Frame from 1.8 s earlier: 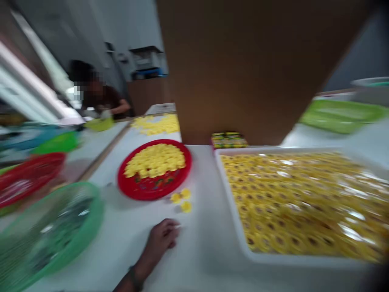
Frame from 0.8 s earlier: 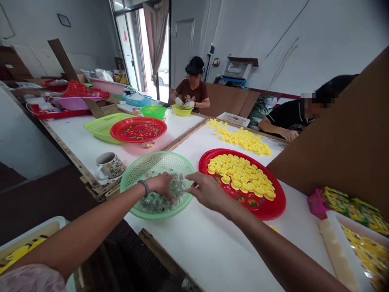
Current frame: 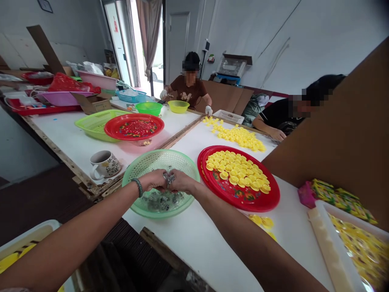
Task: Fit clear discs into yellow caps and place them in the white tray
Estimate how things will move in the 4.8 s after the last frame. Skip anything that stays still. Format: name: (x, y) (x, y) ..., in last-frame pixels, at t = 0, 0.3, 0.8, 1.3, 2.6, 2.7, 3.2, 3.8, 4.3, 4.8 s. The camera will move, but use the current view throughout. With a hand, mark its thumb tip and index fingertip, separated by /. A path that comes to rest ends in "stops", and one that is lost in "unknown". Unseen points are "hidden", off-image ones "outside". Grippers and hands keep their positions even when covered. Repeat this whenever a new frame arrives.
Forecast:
bunch of clear discs: (168, 178) (187, 175) (245, 276) outside outside stops
clear disc: hidden hidden hidden hidden (293, 282) (292, 278) (283, 276) (306, 284) (306, 274) (294, 262)
left hand: (169, 188)/(173, 181) (187, 187)/(190, 175) (240, 276)/(246, 263) (245, 289)/(256, 279) (298, 280)/(290, 280) (296, 278)/(288, 278) (287, 272)/(277, 267) (296, 282)/(298, 279) (307, 276)/(304, 277) (294, 257)/(288, 259)
right hand: (167, 190)/(166, 177) (190, 189)/(187, 173) outside/(247, 263) (286, 291)/(272, 280) (304, 279)/(289, 270) (298, 281)/(286, 267) (292, 287)/(290, 286) (320, 290)/(317, 289) (316, 281)/(307, 273) (290, 266)/(288, 254)

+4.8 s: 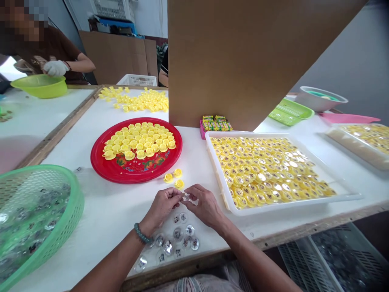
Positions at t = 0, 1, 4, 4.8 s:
clear disc: (186, 196) (181, 185) hidden hidden
left hand: (183, 194)/(183, 196) (175, 186)/(177, 183) (166, 202)/(164, 199) (175, 219)/(178, 220)
right hand: (185, 200)/(183, 193) (183, 189)/(179, 186) (324, 158)/(327, 155) (189, 218)/(186, 219)

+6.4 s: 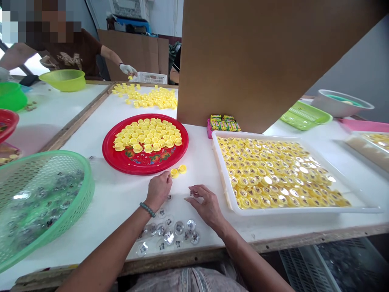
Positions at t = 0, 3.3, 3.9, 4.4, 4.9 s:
left hand: (169, 177)/(170, 178) (173, 186)/(168, 186) (161, 190)/(162, 191) (173, 198)/(175, 195) (173, 200)/(174, 196)
right hand: (188, 199)/(188, 190) (317, 189)/(315, 178) (176, 209)/(170, 213) (178, 205)/(172, 196) (184, 202)/(178, 194)

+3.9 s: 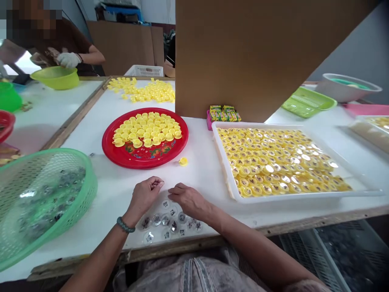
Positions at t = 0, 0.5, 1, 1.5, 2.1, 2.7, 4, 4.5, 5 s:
yellow cap: (183, 161) (183, 161) (183, 161) (183, 161) (183, 161) (183, 161) (188, 164) (189, 179) (191, 180)
clear disc: hidden (178, 190) (179, 189) (182, 193) (189, 188) (193, 183) (204, 178) (190, 176) (192, 179)
left hand: (163, 182)/(164, 183) (175, 190)/(177, 187) (176, 191)/(177, 187) (179, 196)/(183, 191) (188, 192)/(189, 188) (191, 183)/(191, 182) (187, 167)/(190, 165) (192, 181)/(191, 169) (192, 181)/(192, 170)
right hand: (179, 200)/(173, 204) (180, 195)/(175, 187) (187, 192)/(180, 185) (187, 201)/(182, 193) (190, 189)/(191, 185) (195, 183)/(195, 181) (202, 182)/(201, 175) (195, 180)/(187, 176) (195, 180)/(192, 181)

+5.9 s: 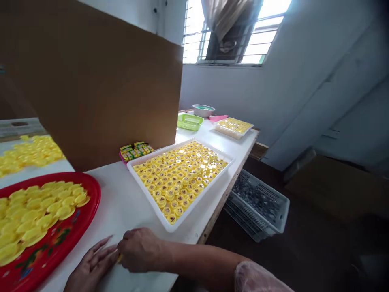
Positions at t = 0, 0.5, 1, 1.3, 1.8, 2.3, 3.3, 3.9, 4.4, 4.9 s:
yellow cap: (120, 258) (209, 162) hidden hidden hidden hidden hidden hidden hidden hidden
bunch of yellow caps: hidden hidden hidden hidden (26, 232) (18, 240) (40, 234) (37, 244) (33, 247) (28, 244)
right hand: (122, 261)/(124, 254) (207, 161)/(208, 161) unknown

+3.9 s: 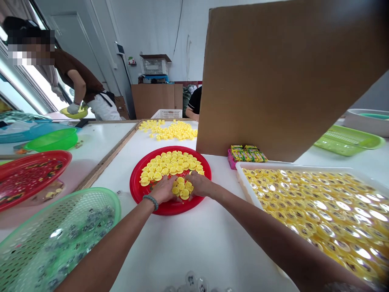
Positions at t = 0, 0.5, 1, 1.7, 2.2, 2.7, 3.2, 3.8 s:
bunch of yellow caps: (182, 188) (181, 188) (180, 185) (190, 181) (222, 225) (217, 218) stops
yellow cap: hidden hidden hidden hidden hidden (202, 231) (194, 244) (195, 248)
left hand: (180, 200)/(177, 177) (180, 196)/(178, 180) (179, 192)/(179, 179) (188, 188)/(187, 173) (219, 233)/(217, 216) (206, 238)/(205, 213) (200, 250)/(195, 233) (204, 270)/(203, 276)
right hand: (190, 199)/(185, 180) (187, 199)/(181, 178) (186, 197)/(181, 176) (195, 196)/(191, 170) (226, 243)/(220, 209) (227, 234)/(221, 203) outside (218, 283)/(215, 278)

